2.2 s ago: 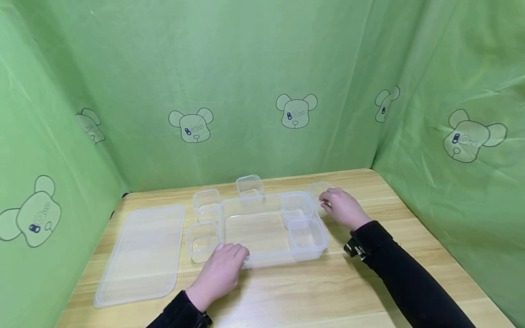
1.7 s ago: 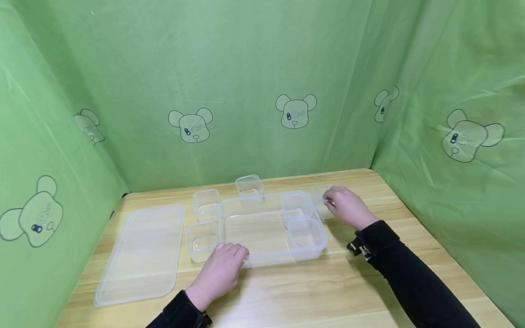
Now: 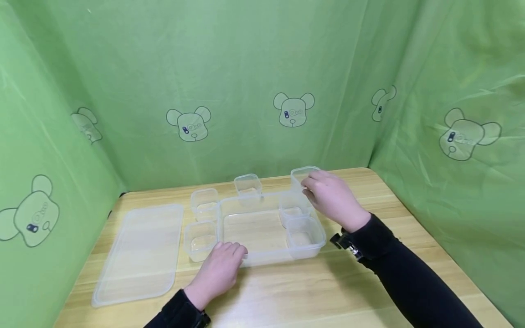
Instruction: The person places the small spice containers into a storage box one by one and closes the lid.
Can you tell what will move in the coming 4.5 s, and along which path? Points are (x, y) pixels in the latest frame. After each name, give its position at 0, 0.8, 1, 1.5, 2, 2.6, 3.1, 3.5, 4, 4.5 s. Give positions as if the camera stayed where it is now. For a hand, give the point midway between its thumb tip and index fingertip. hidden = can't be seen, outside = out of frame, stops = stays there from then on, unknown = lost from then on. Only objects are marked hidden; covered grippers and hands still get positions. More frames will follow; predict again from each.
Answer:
small clear plastic spice container: (306, 183) (275, 193) (268, 196) (264, 204) (265, 210) stops
right hand: (317, 189) (286, 199) (278, 202) (270, 211) (268, 217) stops

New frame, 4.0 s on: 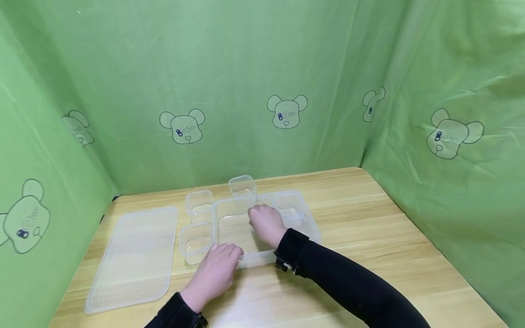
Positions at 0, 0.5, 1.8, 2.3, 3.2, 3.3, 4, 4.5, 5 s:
right hand: (265, 220) (265, 219) (266, 218) (279, 212) (311, 209) (314, 208) (321, 208) stops

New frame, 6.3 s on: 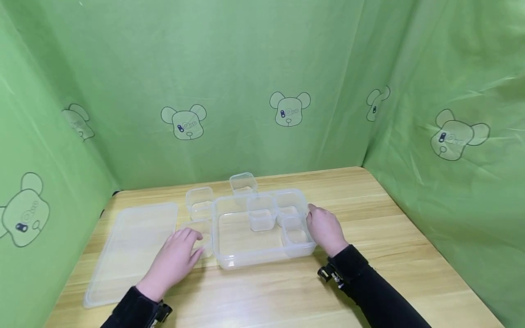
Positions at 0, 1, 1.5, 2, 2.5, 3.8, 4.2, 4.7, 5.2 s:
small clear plastic spice container: (195, 240) (193, 239) (191, 237) (186, 216) (206, 206) (229, 220) (228, 222) (228, 221) (229, 217)
left hand: (216, 243) (215, 247) (211, 239) (207, 217) (226, 209) (247, 221) stops

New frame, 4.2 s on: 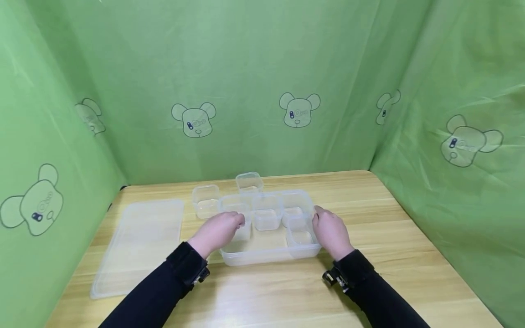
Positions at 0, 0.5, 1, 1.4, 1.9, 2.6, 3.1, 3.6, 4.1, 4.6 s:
left hand: (254, 225) (255, 225) (255, 222) (254, 220) (253, 219) (254, 221) (254, 218) (240, 204) (228, 199) (227, 204)

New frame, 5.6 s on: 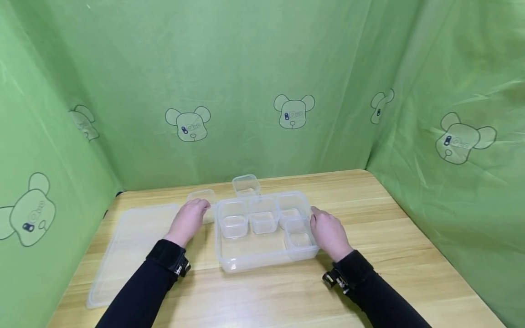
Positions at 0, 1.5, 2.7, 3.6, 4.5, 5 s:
small clear plastic spice container: (202, 206) (210, 194) (247, 215) (262, 230) (265, 237) (267, 238)
left hand: (222, 207) (231, 201) (268, 222) (281, 233) (288, 241) (293, 243)

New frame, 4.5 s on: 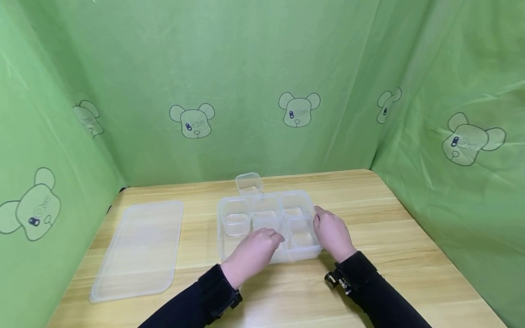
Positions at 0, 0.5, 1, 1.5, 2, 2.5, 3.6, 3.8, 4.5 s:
left hand: (291, 240) (297, 243) (298, 244) (297, 245) (296, 245) (294, 244) (274, 207) (267, 199) (263, 186)

